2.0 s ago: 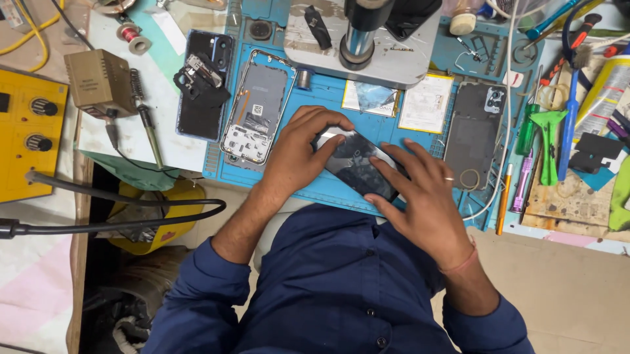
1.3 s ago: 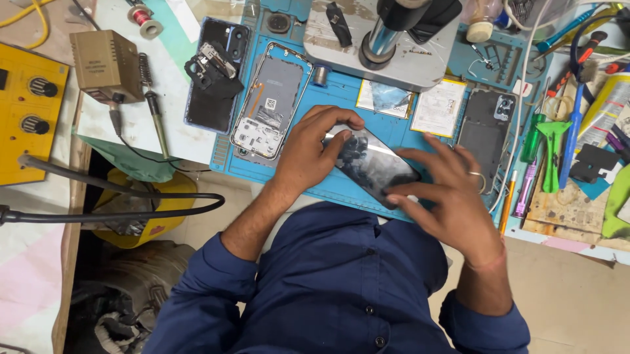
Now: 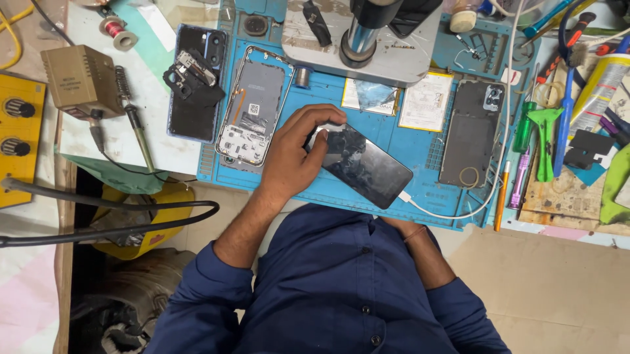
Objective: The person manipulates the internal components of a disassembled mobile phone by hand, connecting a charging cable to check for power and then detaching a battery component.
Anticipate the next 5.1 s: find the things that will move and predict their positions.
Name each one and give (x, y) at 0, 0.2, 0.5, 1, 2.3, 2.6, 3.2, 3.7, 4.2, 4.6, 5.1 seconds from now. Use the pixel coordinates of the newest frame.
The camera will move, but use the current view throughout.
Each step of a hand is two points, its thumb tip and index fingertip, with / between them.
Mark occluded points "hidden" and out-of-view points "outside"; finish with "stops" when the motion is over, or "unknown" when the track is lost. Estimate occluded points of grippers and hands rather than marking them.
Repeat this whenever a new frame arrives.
left hand: (323, 134)/(340, 118) (324, 134)/(339, 118) (320, 136)/(339, 115) (325, 136)/(342, 116) (336, 138)/(350, 122) (328, 135)/(342, 116) (317, 134)/(335, 111) (335, 132)/(343, 107) (340, 126)/(344, 102) (339, 129)/(345, 105) (349, 143)/(358, 118)
right hand: (362, 191)/(363, 167) (363, 187)/(366, 163) (366, 166)/(370, 142) (366, 165)/(372, 141) (372, 161)/(378, 139) (372, 160)/(377, 138) (370, 162)/(374, 139) (367, 164)/(372, 143) (368, 154)/(373, 133) stops

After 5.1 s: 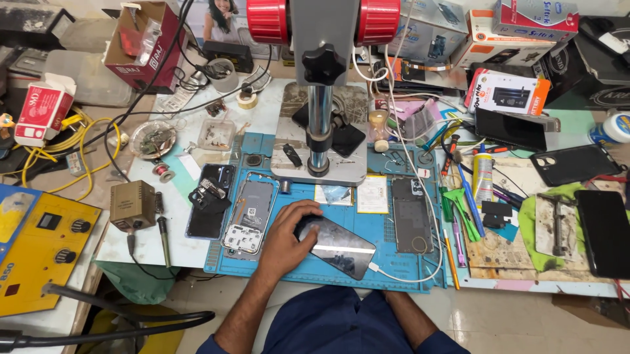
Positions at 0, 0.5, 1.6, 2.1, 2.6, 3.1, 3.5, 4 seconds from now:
black smartphone with open back: (337, 247) (337, 248) (319, 264) (317, 268) (316, 269) (318, 274) (318, 271) (315, 267)
left hand: (318, 230)/(320, 212) (324, 263)/(342, 229) (301, 261)/(301, 247) (297, 262)/(300, 237) (296, 262)/(297, 242) (296, 265)/(295, 248) (295, 254)/(288, 238) (294, 251)/(284, 234)
right hand: (347, 256)/(347, 240) (343, 260)/(343, 244) (352, 317)/(354, 291) (342, 294)/(337, 276) (341, 295)/(338, 278) (342, 300)/(339, 284) (344, 297)/(339, 280) (339, 289)/(338, 271)

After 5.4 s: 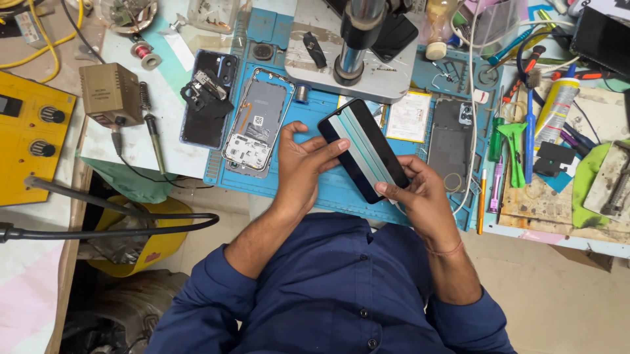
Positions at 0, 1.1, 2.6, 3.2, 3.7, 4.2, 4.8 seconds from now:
left hand: (342, 143)/(310, 125) (339, 141)/(307, 125) (347, 133)/(313, 118) stops
right hand: (377, 184)/(382, 164) (400, 175)/(408, 152) (357, 187)/(360, 174) (363, 178)/(362, 185) (364, 173)/(362, 180) (364, 171)/(362, 175) (363, 174)/(360, 180)

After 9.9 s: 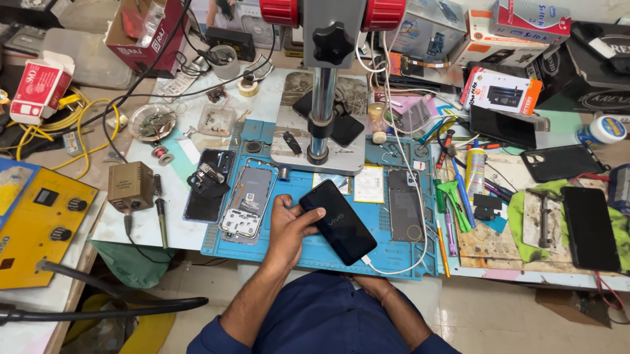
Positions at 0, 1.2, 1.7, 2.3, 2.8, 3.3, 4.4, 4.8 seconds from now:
right hand: (339, 260)/(336, 262) (343, 269)/(342, 272) (342, 267)/(341, 265) (342, 267)/(340, 265) (341, 267)/(341, 269) (341, 269)/(341, 267) (341, 268)/(341, 271) (341, 268)/(341, 274)

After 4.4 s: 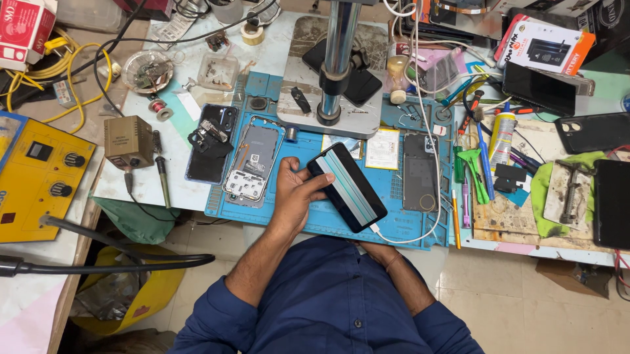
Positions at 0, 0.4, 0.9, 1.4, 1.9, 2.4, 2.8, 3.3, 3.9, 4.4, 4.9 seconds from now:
black smartphone with open back: (348, 187) (347, 187) (347, 187) (347, 188) (346, 189) (345, 190) (346, 191) (347, 194) (347, 201) (342, 192) (322, 198)
white charging cable: (438, 181) (438, 181) (438, 181) (438, 181) (438, 181) (438, 181) (438, 181) (438, 181) (435, 188) (430, 190) (473, 102)
left hand: (328, 175)/(301, 164) (328, 175)/(301, 165) (328, 176)/(301, 165) (328, 176)/(301, 166) (328, 177)/(300, 166) (327, 178)/(300, 166) (327, 179)/(300, 168) (328, 181)/(300, 170) (324, 187)/(301, 176) (317, 184)/(298, 176) (316, 181)/(323, 169)
right hand: (348, 230)/(348, 232) (348, 230)/(347, 235) (347, 230)/(347, 235) (347, 231)/(347, 237) (347, 232)/(347, 238) (348, 234)/(349, 234) (348, 235)/(348, 236) (343, 270)/(331, 264) (375, 246)/(396, 221) (390, 247)/(398, 229) (536, 103)/(539, 94)

